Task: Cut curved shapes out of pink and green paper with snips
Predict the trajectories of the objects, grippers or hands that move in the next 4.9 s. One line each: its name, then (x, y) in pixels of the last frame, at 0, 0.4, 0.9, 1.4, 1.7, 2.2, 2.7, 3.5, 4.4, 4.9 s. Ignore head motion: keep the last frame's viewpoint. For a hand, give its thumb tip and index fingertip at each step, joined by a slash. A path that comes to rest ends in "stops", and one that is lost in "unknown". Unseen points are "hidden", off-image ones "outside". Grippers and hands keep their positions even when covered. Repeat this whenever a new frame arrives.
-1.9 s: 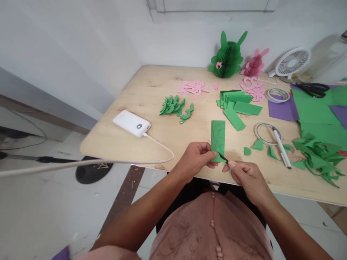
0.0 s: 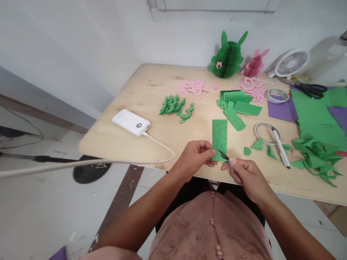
green paper strip with drawn curves: (220, 139) (220, 139) (220, 139) (220, 140) (221, 140) (221, 140) (218, 137) (220, 144) (214, 153) (215, 163)
small snips with black blades: (229, 163) (229, 163) (229, 163) (229, 163) (228, 163) (228, 162) (228, 162) (240, 154) (230, 159) (238, 148)
left hand: (220, 152)/(216, 156) (220, 153)/(216, 157) (220, 152)/(216, 156) (219, 152)/(216, 156) (219, 153)/(216, 156) (220, 152)/(215, 157) (220, 151)/(215, 154) (223, 156)/(217, 160) (218, 147)/(216, 147) (223, 157)/(219, 158)
right hand: (228, 158)/(222, 172) (228, 159)/(222, 172) (229, 159)/(223, 173) (228, 159)/(223, 172) (228, 159)/(223, 173) (228, 160)/(222, 172) (230, 159)/(222, 171) (229, 157)/(227, 158) (221, 166)/(222, 170) (229, 152)/(227, 155)

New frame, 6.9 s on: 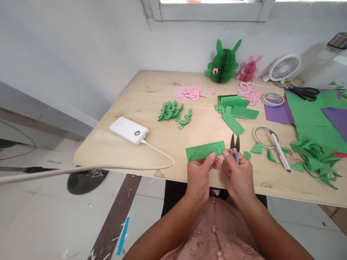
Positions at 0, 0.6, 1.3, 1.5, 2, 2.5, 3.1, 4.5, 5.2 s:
small snips with black blades: (235, 150) (232, 160) (226, 159) stops
left hand: (216, 154)/(216, 158) (212, 149)/(212, 153) (217, 146)/(217, 148) (218, 146)/(218, 148) (219, 147)/(218, 148) (218, 147)/(218, 148) (219, 147)/(218, 148) (218, 147)/(218, 148) (217, 148)/(217, 151)
right hand: (224, 150)/(227, 157) (234, 156)/(222, 161) (228, 156)/(226, 174) (228, 156)/(226, 173) (228, 156)/(227, 175) (228, 155)/(226, 174) (228, 155)/(227, 174) (227, 156)/(228, 175) (226, 158)/(227, 175)

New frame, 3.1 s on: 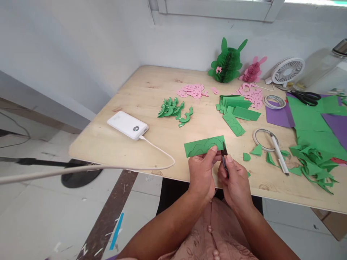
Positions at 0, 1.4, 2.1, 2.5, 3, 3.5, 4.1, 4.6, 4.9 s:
right hand: (228, 156)/(226, 175) (226, 157)/(226, 176) (226, 159)/(226, 176) (225, 161)/(222, 173) (224, 161)/(218, 170) (224, 159)/(226, 179) (224, 161)/(227, 180) (223, 161)/(216, 169) (223, 160)/(217, 172)

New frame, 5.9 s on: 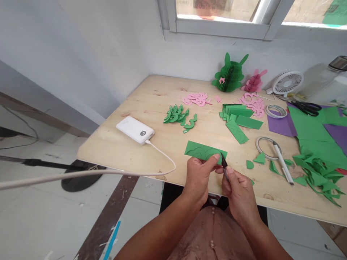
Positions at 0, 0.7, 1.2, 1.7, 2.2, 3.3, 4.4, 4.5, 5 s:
left hand: (222, 155)/(220, 159) (221, 156)/(220, 158) (221, 156)/(220, 160) (220, 157)/(219, 159) (219, 157)/(218, 158) (219, 159)/(217, 161) stops

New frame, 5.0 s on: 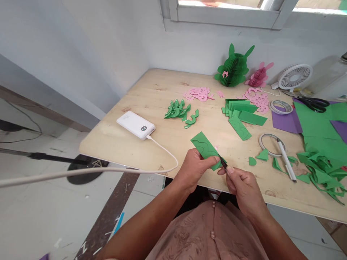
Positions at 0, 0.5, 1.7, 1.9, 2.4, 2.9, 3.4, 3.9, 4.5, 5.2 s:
green paper strip with drawn curves: (207, 149) (208, 151) (209, 151) (209, 151) (209, 151) (209, 151) (209, 153) stops

